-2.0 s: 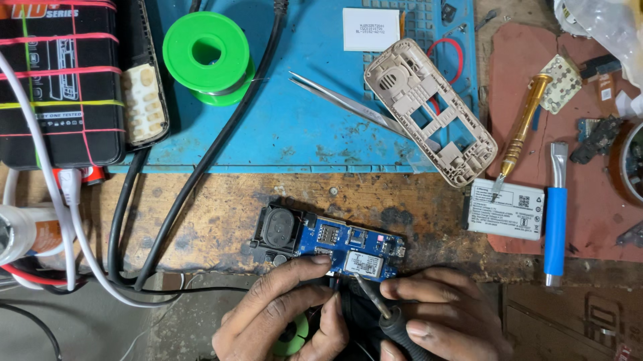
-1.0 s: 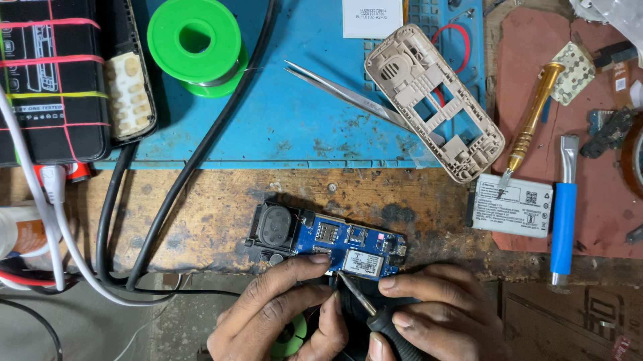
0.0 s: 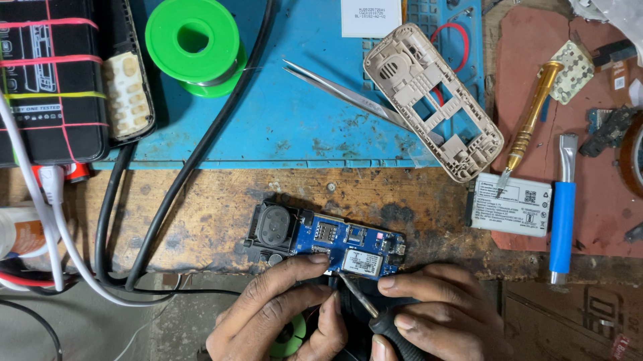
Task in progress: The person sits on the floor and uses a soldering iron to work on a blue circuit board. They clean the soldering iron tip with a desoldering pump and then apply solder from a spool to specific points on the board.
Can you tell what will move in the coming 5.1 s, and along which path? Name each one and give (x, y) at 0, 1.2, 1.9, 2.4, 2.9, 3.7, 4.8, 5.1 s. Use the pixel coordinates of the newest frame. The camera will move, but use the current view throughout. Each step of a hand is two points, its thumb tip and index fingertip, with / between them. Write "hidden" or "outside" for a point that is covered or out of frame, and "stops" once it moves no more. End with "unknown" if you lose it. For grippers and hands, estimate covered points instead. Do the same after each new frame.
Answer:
soldering iron with dark grey handle: (392, 334) (389, 331) (459, 310) (484, 170) (473, 148) (460, 141) (403, 335) (396, 334)
right hand: (376, 331)/(409, 313) (376, 329)/(411, 312) (417, 297)/(470, 288) (366, 121)/(366, 112) (347, 91)/(346, 111) (345, 93)/(343, 112) (393, 337)/(420, 321) (385, 329)/(410, 311)

